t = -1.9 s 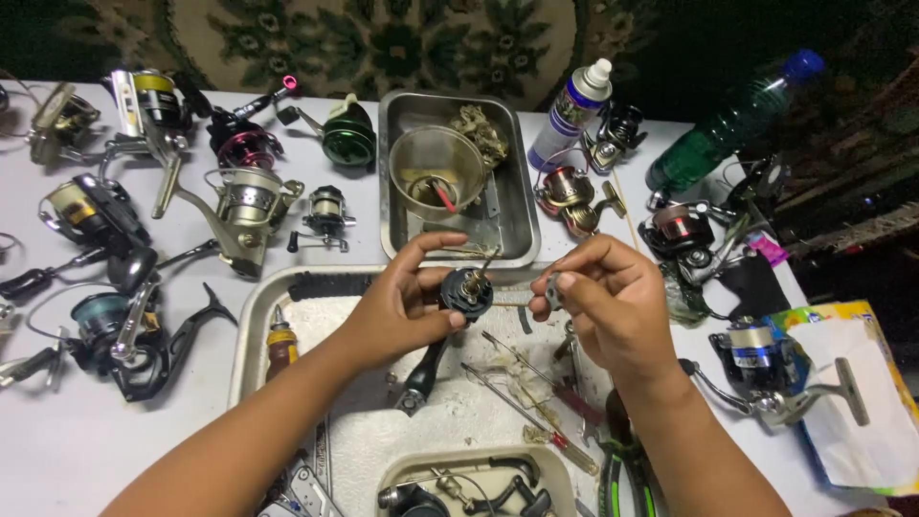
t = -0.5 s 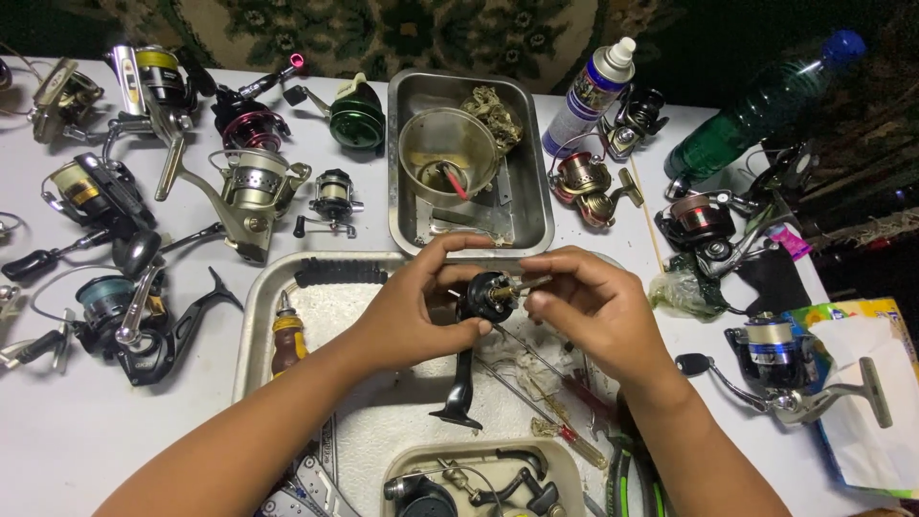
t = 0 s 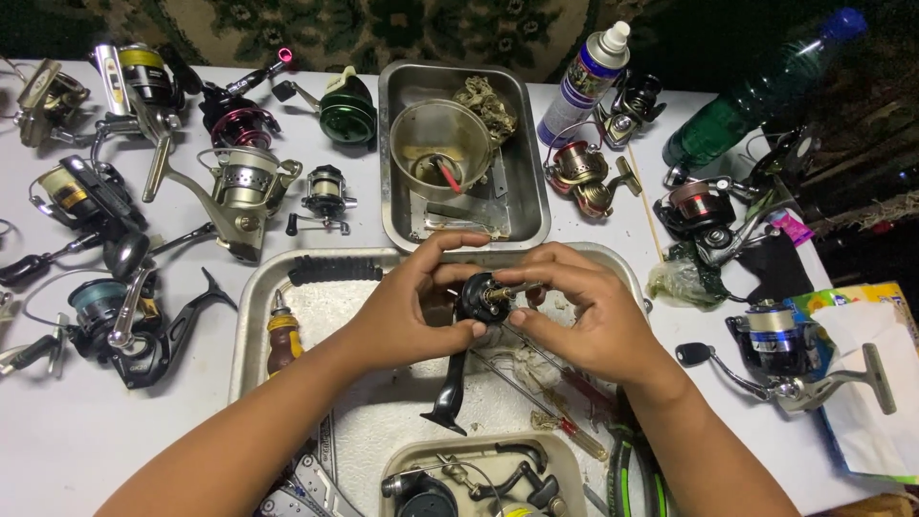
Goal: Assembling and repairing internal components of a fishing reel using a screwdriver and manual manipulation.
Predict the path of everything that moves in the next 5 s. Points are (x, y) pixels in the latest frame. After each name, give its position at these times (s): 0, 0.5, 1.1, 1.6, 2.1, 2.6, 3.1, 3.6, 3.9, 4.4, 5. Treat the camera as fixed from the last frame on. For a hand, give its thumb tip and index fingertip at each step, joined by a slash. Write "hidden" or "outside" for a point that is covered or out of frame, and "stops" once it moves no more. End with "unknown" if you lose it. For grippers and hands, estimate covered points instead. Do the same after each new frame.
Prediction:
black fishing reel body: (480, 300) (478, 303) (480, 306) (481, 307) (479, 308) (479, 305) (480, 304) (478, 301) (474, 308) (435, 249) (400, 221)
small grey metal reel plate: (510, 309) (504, 314) (500, 318) (503, 319) (502, 320) (505, 314) (504, 314) (499, 309) (490, 280) (473, 231) (432, 212)
left hand: (481, 337)/(489, 242) (475, 335)/(485, 242) (480, 343)/(490, 248) (478, 344)/(489, 249) (475, 345)/(487, 247) (477, 339)/(486, 237) (476, 341)/(485, 239) (475, 336)/(484, 240) (461, 322)/(481, 245) (387, 232)/(433, 213) (405, 240)/(408, 191)
right hand: (511, 315)/(497, 271) (511, 321)/(502, 276) (509, 321)/(510, 284) (514, 326)/(499, 278) (511, 329)/(499, 270) (514, 320)/(502, 268) (503, 326)/(501, 266) (507, 335)/(505, 256) (484, 342)/(478, 276) (453, 268)/(471, 229) (415, 242)/(437, 199)

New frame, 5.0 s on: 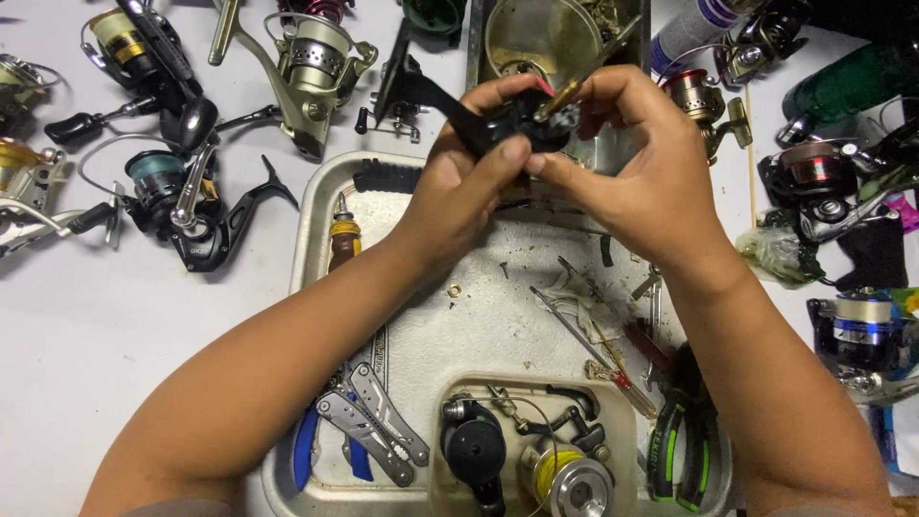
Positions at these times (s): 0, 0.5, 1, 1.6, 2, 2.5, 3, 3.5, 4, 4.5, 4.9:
black fishing reel body: (520, 125) (484, 104) (488, 99) (496, 109) stops
small grey metal reel plate: (563, 118) (509, 76) (513, 79) (518, 91) stops
small silver screw: (504, 269) (507, 264) (504, 270) (632, 295) (644, 318) hidden hidden hidden hidden hidden hidden
left hand: (527, 148)/(532, 89) (470, 96)/(476, 64) (471, 95)/(480, 65) (481, 106)/(487, 75) stops
right hand: (529, 155)/(565, 105) (507, 279)/(505, 260) (506, 274)/(507, 270) (611, 307)/(629, 284) (640, 332)/(632, 308) (627, 322)/(601, 307) (626, 318)/(609, 328) (623, 326)/(611, 307) (635, 332)/(607, 312) (652, 329)/(628, 323) (638, 312)/(618, 318)

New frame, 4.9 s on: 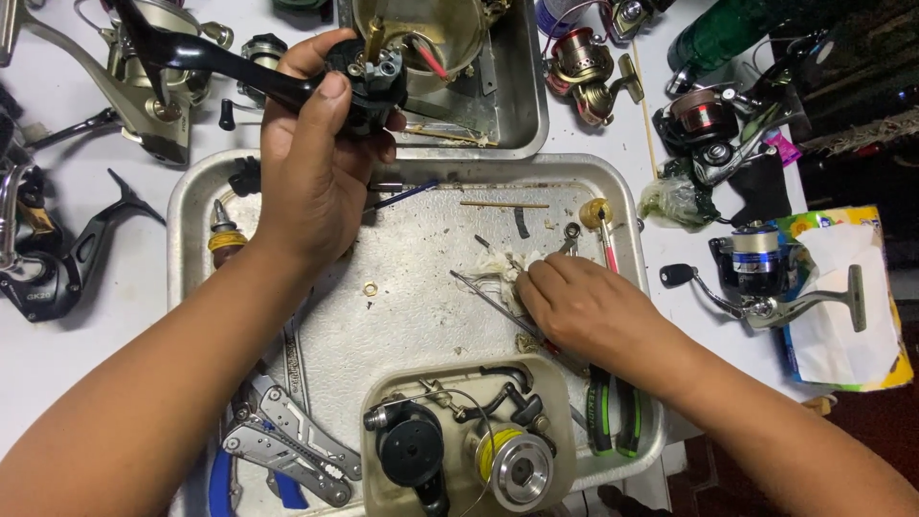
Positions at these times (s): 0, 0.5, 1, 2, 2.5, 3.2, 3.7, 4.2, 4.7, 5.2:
black fishing reel body: (366, 86) (366, 88) (365, 88) (453, 183) (444, 166) (445, 168) (442, 164) (423, 149) (427, 152) (421, 147)
small grey metal reel plate: (386, 63) (387, 66) (386, 66) (468, 171) (481, 141) (482, 143) (478, 139) (455, 113) (459, 120) (452, 113)
small silver screw: hidden hidden hidden (511, 222) (502, 236) hidden hidden (481, 201) (477, 208) (476, 198)
left hand: (339, 83)/(343, 46) (340, 85)/(344, 47) (338, 84)/(343, 46) (429, 158)/(466, 124) (499, 225)/(426, 98) (490, 221)/(416, 74) (486, 220)/(417, 68) (474, 201)/(400, 71) (473, 203)/(403, 72) (470, 198)/(388, 70)
right hand: (555, 280)/(536, 288) (543, 280)/(532, 293) (552, 297)/(545, 290) (523, 230)/(514, 218) (521, 235)/(535, 214) (499, 234)/(494, 203) (495, 229)/(493, 187) (494, 223)/(498, 198) (484, 226)/(482, 217) (499, 230)/(523, 230)

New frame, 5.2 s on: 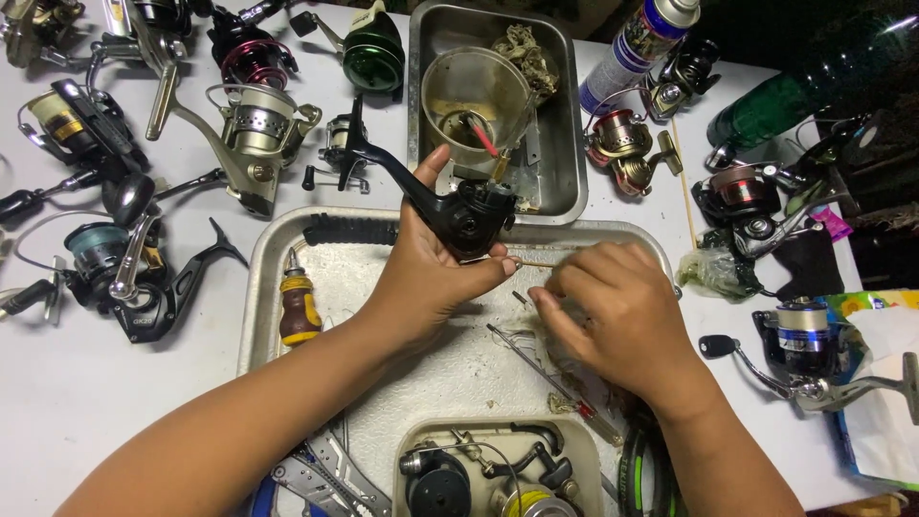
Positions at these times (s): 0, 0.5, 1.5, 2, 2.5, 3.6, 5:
black fishing reel body: (471, 218) (481, 227) (485, 232) (491, 238) (491, 239) (466, 217) (452, 210)
small grey metal reel plate: (500, 191) (512, 202) (518, 241) (524, 251) (524, 254) (500, 222) (477, 198)
small silver screw: (517, 264) (521, 279) (549, 252) (546, 255) (545, 259) hidden hidden
left hand: (512, 266)/(448, 153) (517, 278)/(462, 156) (523, 272)/(495, 201) (525, 282)/(498, 206) (521, 283)/(499, 208) (505, 248)/(478, 168) (477, 214)/(441, 153)
right hand: (536, 293)/(558, 294) (521, 288)/(521, 273) (562, 261)/(571, 243) (556, 255)/(564, 248) (561, 259)/(560, 253) (606, 332)/(579, 283) (656, 442)/(649, 419)

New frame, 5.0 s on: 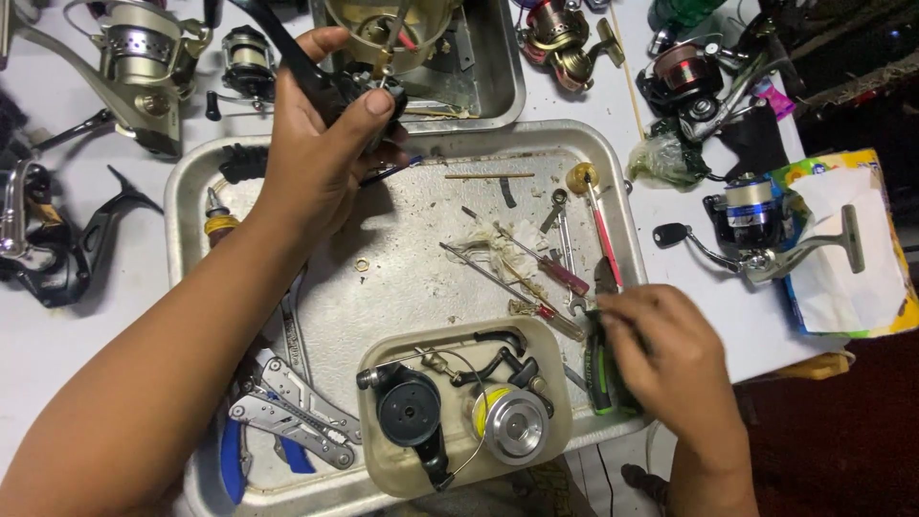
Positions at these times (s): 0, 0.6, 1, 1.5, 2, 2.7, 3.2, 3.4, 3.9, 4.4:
black fishing reel body: (362, 103) (349, 91) (358, 109) (376, 123) (361, 119) (365, 121) (364, 122) (365, 124) (366, 121) (367, 116)
small grey metal reel plate: (388, 86) (387, 86) (403, 114) (422, 132) (408, 126) (410, 130) (409, 129) (409, 131) (412, 131) (411, 122)
long screwdriver with red and clear handle: (536, 304) (536, 306) (616, 284) (803, 155) (700, 63) (669, 78) (667, 84) (669, 85) (665, 80) (639, 52)
left hand: (384, 97)/(341, 41) (385, 102)/(342, 35) (409, 130)/(362, 48) (426, 149)/(391, 61) (414, 140)/(382, 57) (419, 143)/(380, 61) (416, 141)/(380, 60) (420, 148)/(382, 61) (422, 145)/(384, 62) (419, 134)/(384, 57)
right hand: (610, 323)/(602, 303) (563, 337)/(563, 316) (637, 319)/(644, 289) outside/(903, 121) (831, 49)/(812, 19) (782, 66)/outside (775, 75)/(776, 50) (780, 74)/(786, 45) (770, 67)/(775, 37) (738, 21)/outside

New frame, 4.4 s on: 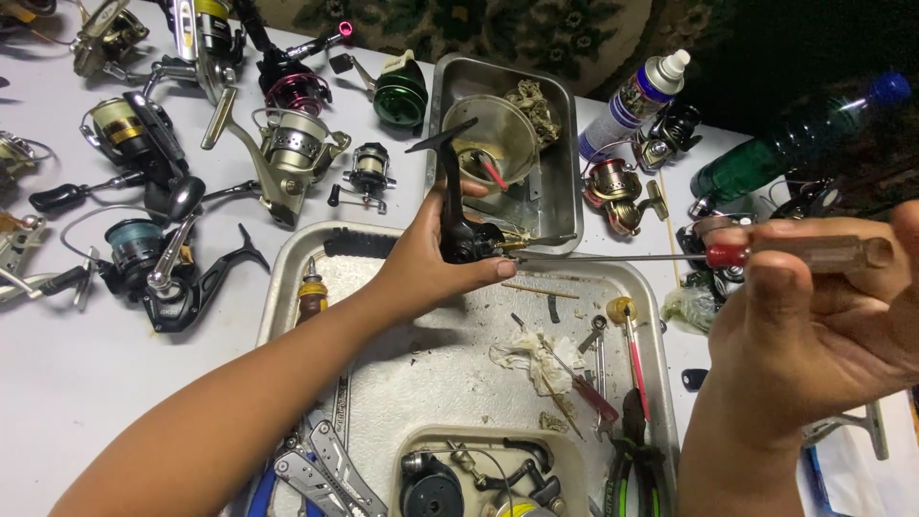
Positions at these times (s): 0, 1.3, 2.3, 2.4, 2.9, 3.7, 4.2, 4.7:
black fishing reel body: (468, 240) (468, 239) (489, 286) stops
small grey metal reel plate: (501, 251) (502, 250) (512, 302) (511, 305) (513, 307) stops
long screwdriver with red and clear handle: (701, 257) (707, 252) (689, 376) (690, 372) (684, 383) (676, 395) (670, 394) (673, 376)
left hand: (510, 265)/(488, 198) (509, 264)/(489, 201) (515, 332)/(514, 231) (516, 335)/(512, 229) (517, 336)/(513, 231) (512, 336)/(518, 238) (512, 335)/(517, 235) (514, 340)/(518, 243)
right hand: (777, 253)/(901, 209) (776, 251)/(818, 234) (719, 391)/(719, 372) (713, 389)/(716, 362) (699, 397)/(702, 372) (674, 419)/(673, 394) (682, 408)/(670, 405) (697, 393)/(690, 372)

